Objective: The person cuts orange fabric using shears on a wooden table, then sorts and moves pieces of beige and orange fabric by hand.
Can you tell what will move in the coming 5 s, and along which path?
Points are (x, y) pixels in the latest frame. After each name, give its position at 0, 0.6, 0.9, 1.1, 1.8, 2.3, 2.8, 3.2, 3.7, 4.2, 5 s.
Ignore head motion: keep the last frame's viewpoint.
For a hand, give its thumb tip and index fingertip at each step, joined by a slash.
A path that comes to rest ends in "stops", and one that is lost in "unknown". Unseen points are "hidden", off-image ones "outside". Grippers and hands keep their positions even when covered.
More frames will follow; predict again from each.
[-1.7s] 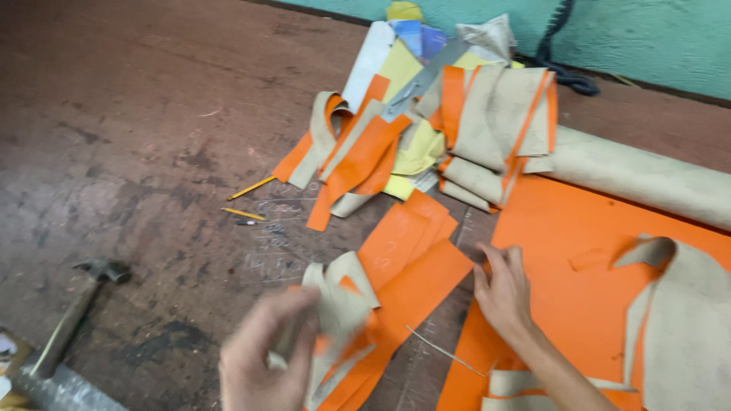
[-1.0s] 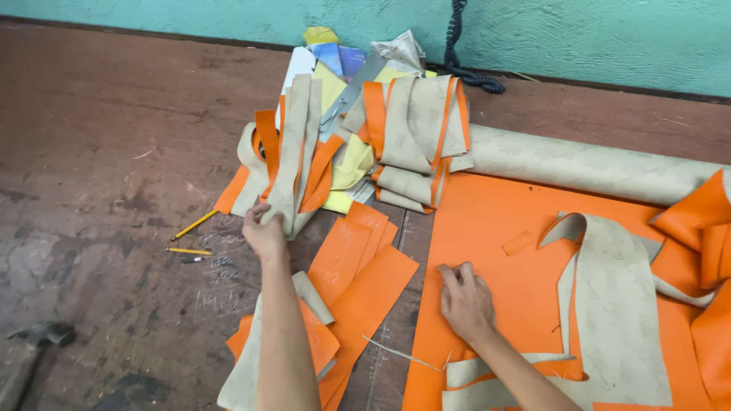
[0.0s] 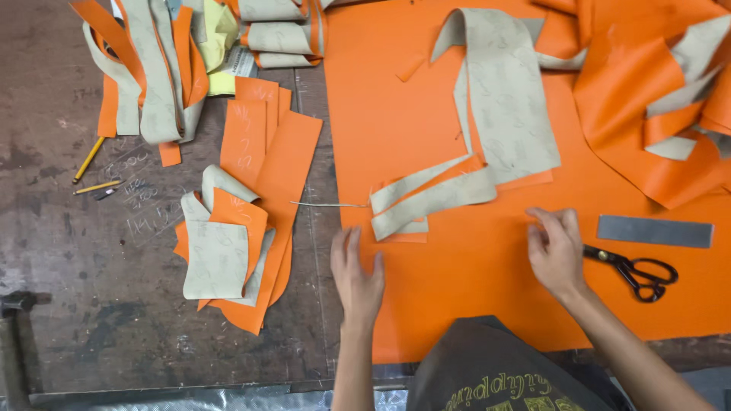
long narrow orange and beige strips: (434, 196) (467, 238) (452, 287) (462, 297) (464, 272) (477, 270) (442, 277) stops
long tapered orange and beige panel: hidden outside outside outside outside outside outside (722, 86) outside outside outside
left hand: (380, 254)/(360, 227) (487, 310)/(484, 284) (448, 348)/(434, 317) (439, 340)/(425, 339) (411, 273)/(387, 256) (473, 289)/(465, 257) (553, 255)/(552, 226) (704, 61)/(701, 14) outside outside outside
right hand: (530, 228)/(528, 210) (502, 283)/(485, 255) (509, 290)/(506, 275) (551, 317)/(552, 302) (580, 316)/(595, 281) (658, 316)/(661, 293) outside outside outside outside outside

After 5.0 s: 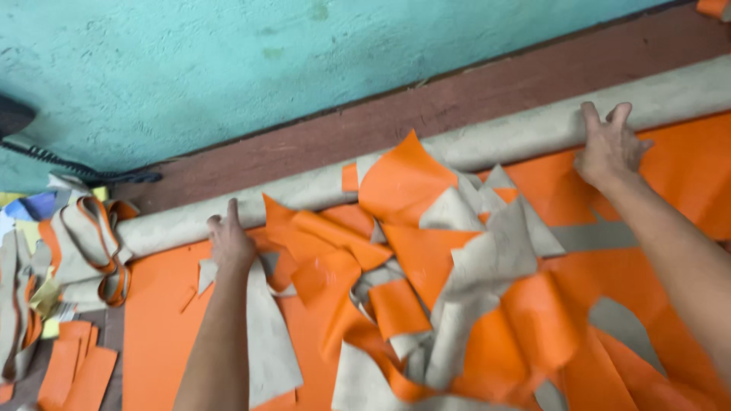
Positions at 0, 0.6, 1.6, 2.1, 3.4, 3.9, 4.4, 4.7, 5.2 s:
large fabric roll: (445, 154) (383, 126) (234, 177) stops
long tapered orange panel: hidden hidden hidden hidden (432, 381) outside outside outside outside
broad curved orange fabric piece: (320, 263) (320, 263) (307, 194) (333, 185) stops
left hand: (243, 239)/(234, 201) (281, 177)/(258, 149) (298, 163)/(297, 143) (393, 312)/(365, 268) outside (331, 388)/(292, 337) outside/(181, 403) outside outside
right hand: (581, 157)/(585, 116) (483, 115)/(492, 88) (549, 211)/(562, 172) (511, 299)/(508, 289) outside/(455, 378) outside outside outside outside

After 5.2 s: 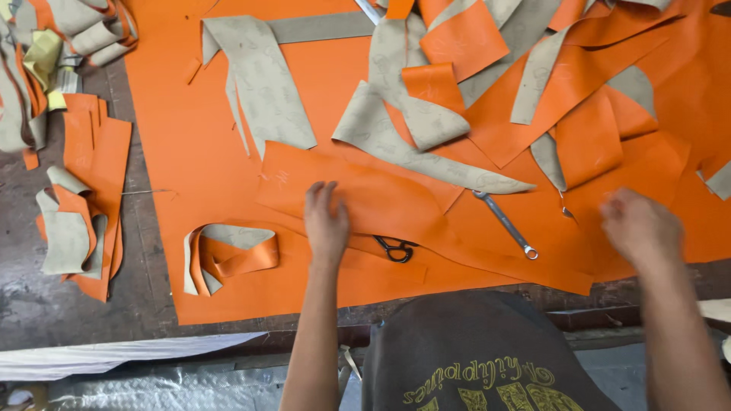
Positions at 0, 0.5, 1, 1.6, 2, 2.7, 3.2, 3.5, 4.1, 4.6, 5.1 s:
long tapered orange and beige panel: (417, 158) (445, 160) (543, 76) (434, 261) (422, 268) stops
long tapered orange and beige panel: (548, 57) (548, 57) (548, 57) (548, 57) (548, 57) (548, 57) (580, 30) (552, 61) (448, 188) (413, 239) (434, 240)
triangular orange fabric piece: (508, 126) (508, 126) (508, 126) (508, 126) (508, 126) (482, 161) (349, 65) stops
left hand: (340, 205)/(333, 185) (414, 197)/(404, 143) (319, 103)/(323, 86) (290, 158)/(288, 147) (385, 206)/(387, 193) (465, 179)/(458, 160) (380, 143)/(366, 123) (437, 165)/(443, 153) (329, 162)/(282, 130) (282, 236)/(243, 204) (291, 247)/(292, 242)
right hand: (606, 209)/(613, 201) (510, 168)/(496, 166) (653, 180)/(645, 181) (634, 236)/(652, 225) (574, 128)/(578, 93) (476, 227)/(465, 214) (539, 51)/(537, 62) (475, 161)/(470, 168) (619, 273)/(614, 277) (590, 283)/(588, 260) (637, 253)/(641, 248)

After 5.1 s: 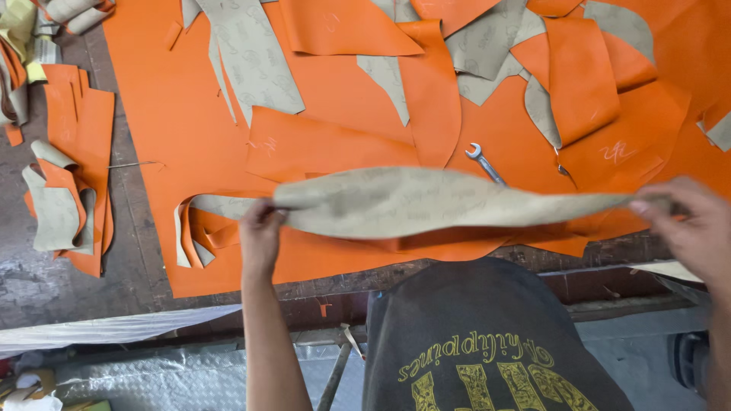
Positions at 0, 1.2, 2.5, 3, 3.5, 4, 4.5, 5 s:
long tapered orange and beige panel: (423, 245) (412, 235) (116, 49) outside stops
long tapered orange and beige panel: (428, 203) (406, 224) (115, 40) outside stops
wide beige fabric panels: (251, 55) (251, 55) (251, 55) outside outside outside outside (179, 79)
left hand: (283, 214)/(284, 209) (325, 225)/(319, 217) outside outside outside outside outside (131, 56)/(102, 29)
right hand: (637, 209)/(641, 204) (499, 229)/(505, 215) (234, 228)/(230, 200) (331, 216)/(327, 208) (332, 193)/(329, 187) (331, 179)/(329, 178) (288, 86)/(287, 71) outside

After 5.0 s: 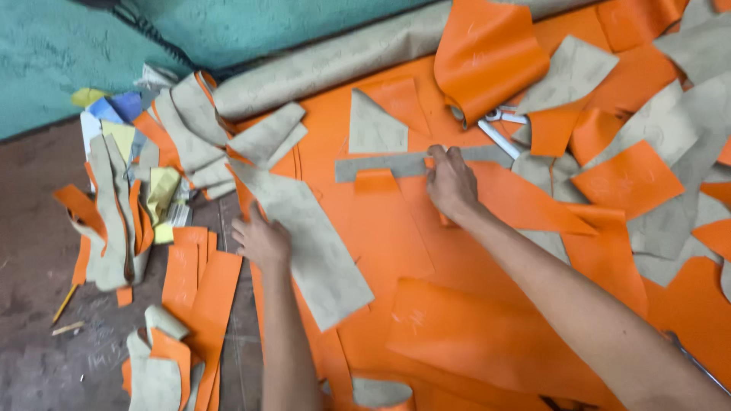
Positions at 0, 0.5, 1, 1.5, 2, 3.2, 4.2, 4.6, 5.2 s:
pointed orange fabric piece: (388, 223) (386, 223) (453, 241) outside outside outside (218, 405) stops
small folded orange and beige scrap: (386, 116) (372, 113) outside hidden hidden hidden hidden hidden hidden
small white marking chalk: (72, 331) (72, 331) (72, 331) (72, 331) (72, 331) (72, 331) (72, 331) (65, 334) (55, 338)
left hand: (272, 227)/(252, 207) (380, 221)/(368, 207) (440, 280)/(425, 229) outside/(613, 397) outside outside (83, 338)/(75, 335) (82, 332)/(72, 321) (58, 340)/(52, 332)
right hand: (431, 171)/(431, 151) (413, 120)/(422, 119) outside outside outside/(580, 382) outside/(191, 393) outside outside outside

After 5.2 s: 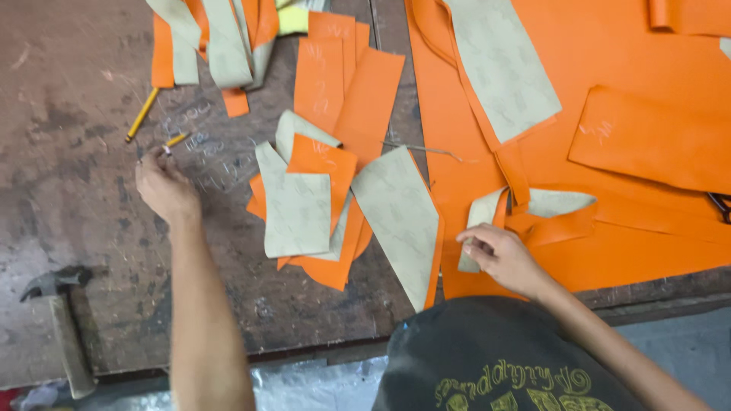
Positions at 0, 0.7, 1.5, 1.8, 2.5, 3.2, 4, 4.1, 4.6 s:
pointed orange fabric piece: (400, 217) (406, 228) (369, 276) (359, 299) stops
small white marking chalk: (166, 152) (470, 261) (455, 275) (434, 291) (425, 303) (431, 302) (430, 312) (431, 309) (437, 311)
short yellow pencil: (175, 140) (168, 158) (168, 158) hidden hidden hidden hidden hidden hidden
left hand: (168, 157)/(158, 146) (438, 297)/(418, 282) (378, 316)/(380, 314) (373, 325)/(368, 311) (427, 322)/(417, 281) (427, 324)/(416, 281) stops
right hand: (465, 249)/(459, 241) (471, 263)/(462, 263) (457, 280)/(449, 275) (436, 301)/(434, 287) (427, 308)/(427, 300) (434, 307)/(433, 301) (435, 317)/(433, 309) (434, 316)/(433, 309) (440, 317)/(438, 306)

